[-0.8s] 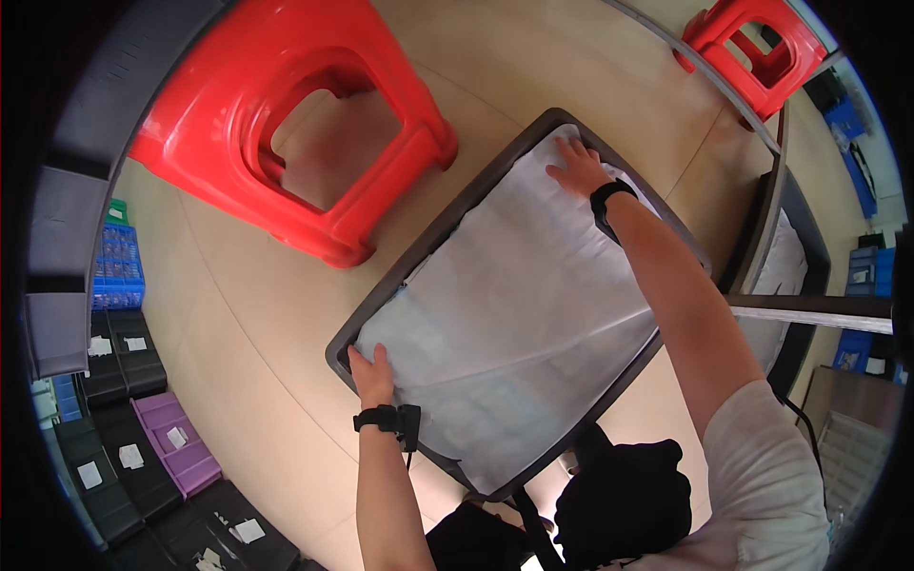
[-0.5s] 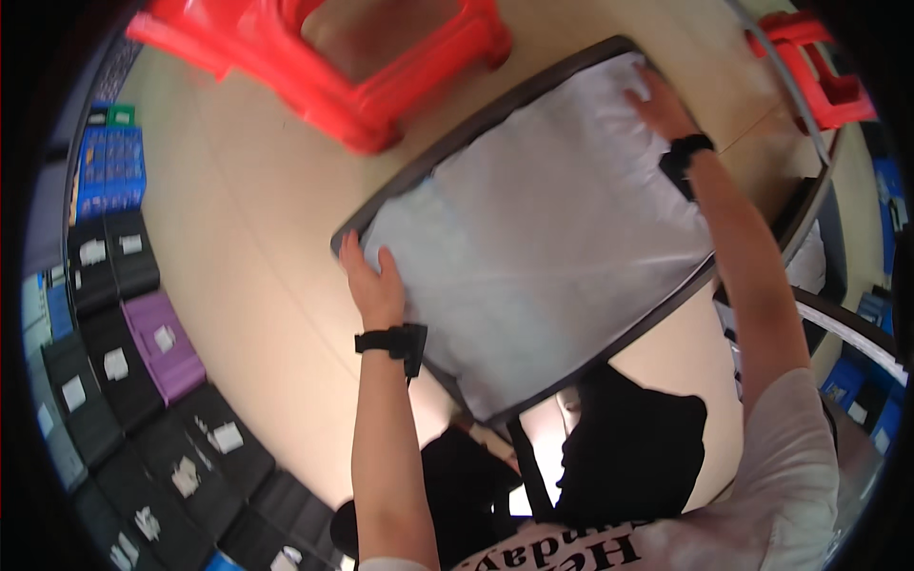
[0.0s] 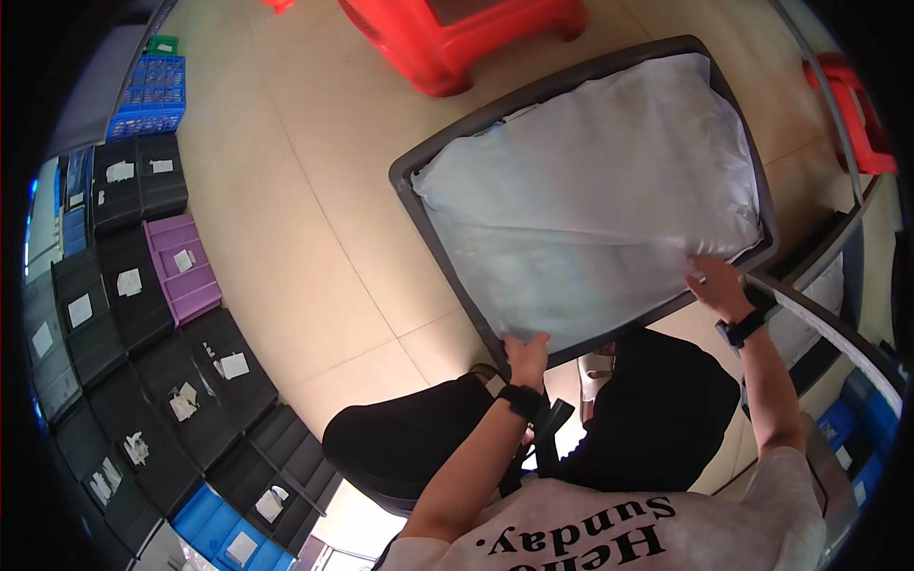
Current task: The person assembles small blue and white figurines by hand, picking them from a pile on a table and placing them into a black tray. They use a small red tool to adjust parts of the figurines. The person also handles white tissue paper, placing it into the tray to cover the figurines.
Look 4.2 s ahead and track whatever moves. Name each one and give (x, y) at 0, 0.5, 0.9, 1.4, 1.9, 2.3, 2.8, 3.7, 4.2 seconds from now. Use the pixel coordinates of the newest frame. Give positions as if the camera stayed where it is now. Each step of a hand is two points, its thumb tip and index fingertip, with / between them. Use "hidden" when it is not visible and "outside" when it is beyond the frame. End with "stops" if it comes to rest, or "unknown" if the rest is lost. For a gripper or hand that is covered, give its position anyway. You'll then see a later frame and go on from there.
left hand: (544, 331)/(514, 326) (547, 330)/(532, 331) (482, 342)/(485, 333) (260, 462)/(268, 450) (126, 358)/(136, 347) (79, 220)/(98, 209) (119, 71)/(150, 68) unknown
right hand: (692, 276)/(694, 258) (700, 267)/(703, 245) (734, 337)/(734, 320) (783, 398)/(778, 374) (421, 550)/(446, 476) unknown

